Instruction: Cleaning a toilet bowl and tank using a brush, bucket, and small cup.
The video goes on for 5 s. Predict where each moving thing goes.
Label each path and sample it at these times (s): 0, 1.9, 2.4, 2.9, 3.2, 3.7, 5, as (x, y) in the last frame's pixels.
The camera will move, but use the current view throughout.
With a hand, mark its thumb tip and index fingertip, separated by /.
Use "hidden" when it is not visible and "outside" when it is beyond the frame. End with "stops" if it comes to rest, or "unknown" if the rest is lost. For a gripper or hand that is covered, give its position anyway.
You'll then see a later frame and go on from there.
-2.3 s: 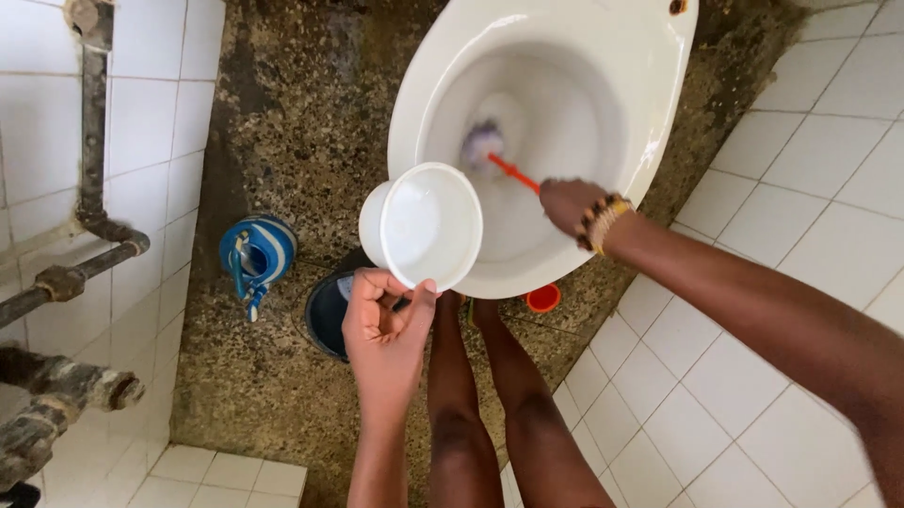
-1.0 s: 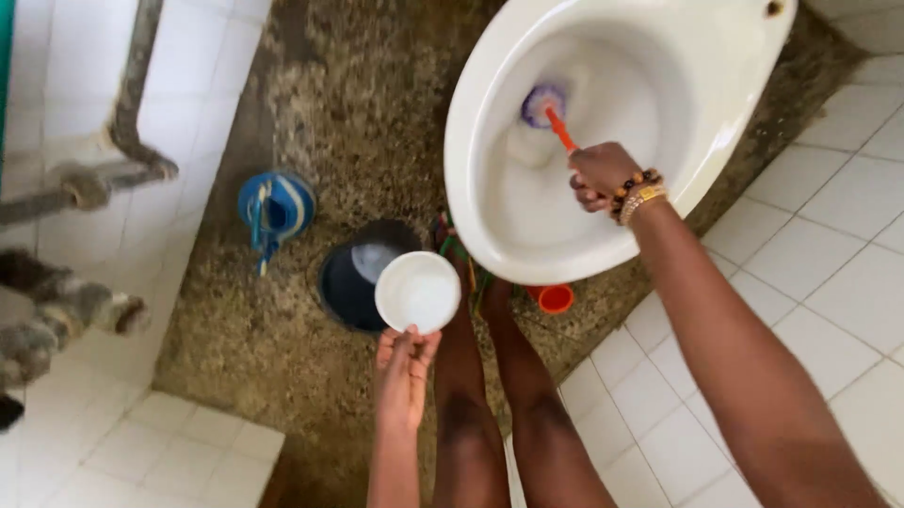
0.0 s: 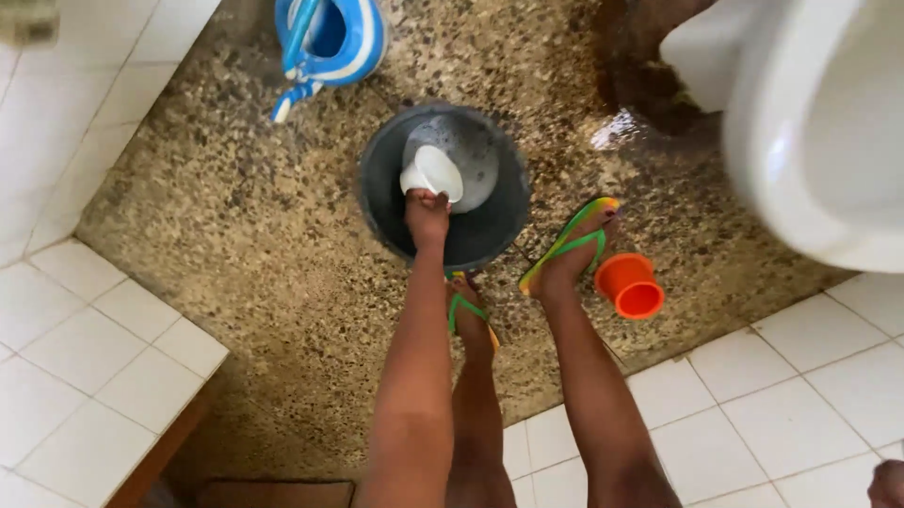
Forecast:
small white plastic cup: (432, 174) (470, 163) (482, 163) (535, 163) (822, 41) outside hidden
orange toilet brush with purple bristles: hidden hidden (756, 236) outside outside outside outside
left hand: (446, 192)/(436, 194) (463, 198)/(454, 204) (467, 204)/(463, 202) (509, 222)/(499, 188) (748, 147)/(728, 79) outside unknown

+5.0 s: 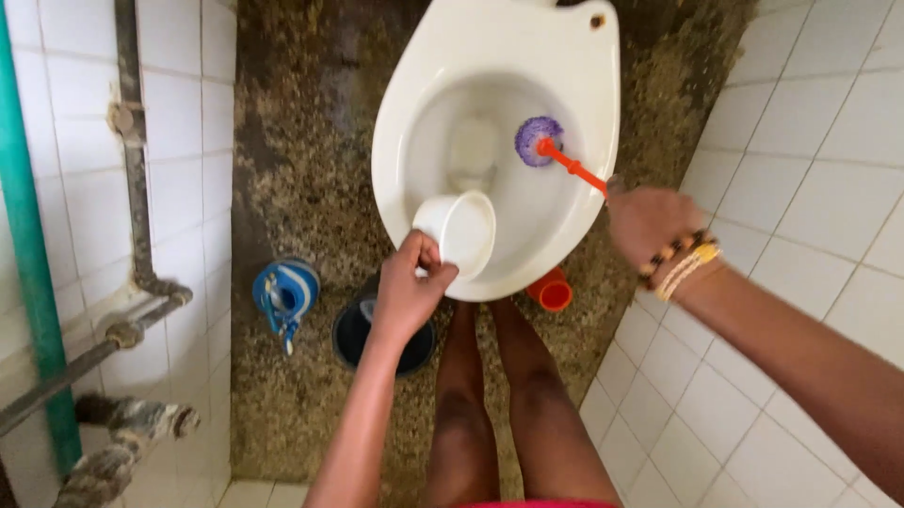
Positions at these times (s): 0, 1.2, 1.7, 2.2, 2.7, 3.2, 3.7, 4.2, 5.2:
small white plastic cup: (456, 234) (416, 176) (439, 173) (437, 192) (443, 183) (449, 192) (443, 193) (435, 194) (417, 186)
orange toilet brush with purple bristles: (576, 168) (475, 261) (483, 243) (486, 183) (500, 164) (494, 179) (494, 135) (482, 190) (520, 124)
left hand: (449, 269)/(434, 264) (433, 230)/(422, 218) (445, 234)/(439, 222) (453, 240)/(441, 231) (455, 234)/(441, 224) (456, 240)/(440, 232) (451, 242)/(434, 236) (445, 240)/(428, 235) (426, 228)/(410, 224)
right hand: (612, 226)/(617, 204) (497, 292)/(497, 286) (497, 289)/(498, 290) (496, 227)/(499, 224) (507, 223)/(510, 206) (513, 189)/(521, 208) (516, 182)/(515, 168) (498, 215)/(509, 227) (542, 179)/(533, 177)

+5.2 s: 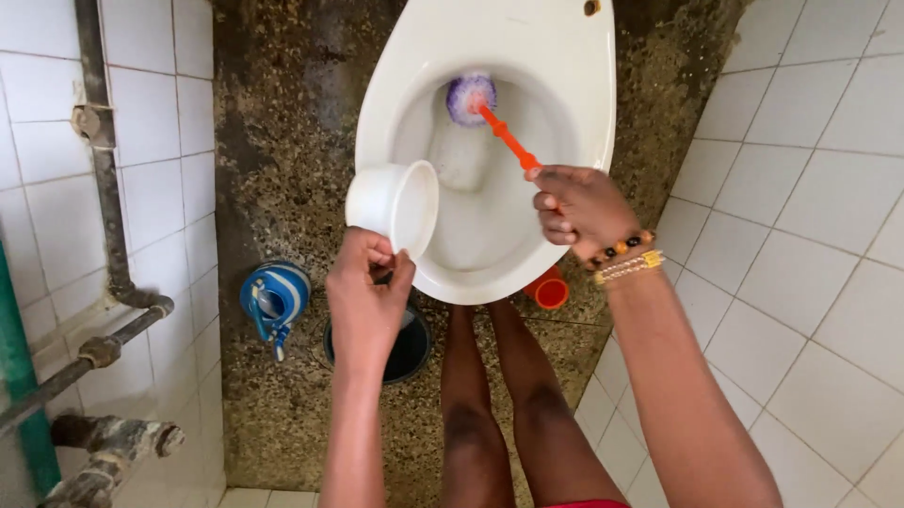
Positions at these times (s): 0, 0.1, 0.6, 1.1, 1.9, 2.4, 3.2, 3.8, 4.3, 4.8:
small white plastic cup: (393, 207) (391, 201) (409, 223) (390, 340) (388, 340) (440, 312) (522, 327) (393, 349) (418, 327) (418, 327)
orange toilet brush with purple bristles: (503, 133) (500, 135) (487, 265) (459, 270) (480, 273) (529, 277) (601, 347) (572, 328) (616, 348) hidden
left hand: (405, 252)/(387, 249) (405, 250)/(386, 248) (420, 279)/(407, 277) (394, 377)/(385, 357) (392, 354)/(397, 350) (441, 336)/(437, 329) (512, 348)/(507, 347) (401, 368)/(401, 366) (474, 346)/(476, 344) (693, 314)/(636, 261)
right hand: (528, 191)/(518, 189) (510, 210)/(503, 206) (525, 305)/(526, 306) (494, 325)/(492, 316) (512, 333)/(505, 325) (550, 342)/(536, 330) (612, 388)/(604, 380) (579, 343)/(578, 349) (577, 356)/(569, 347) outside

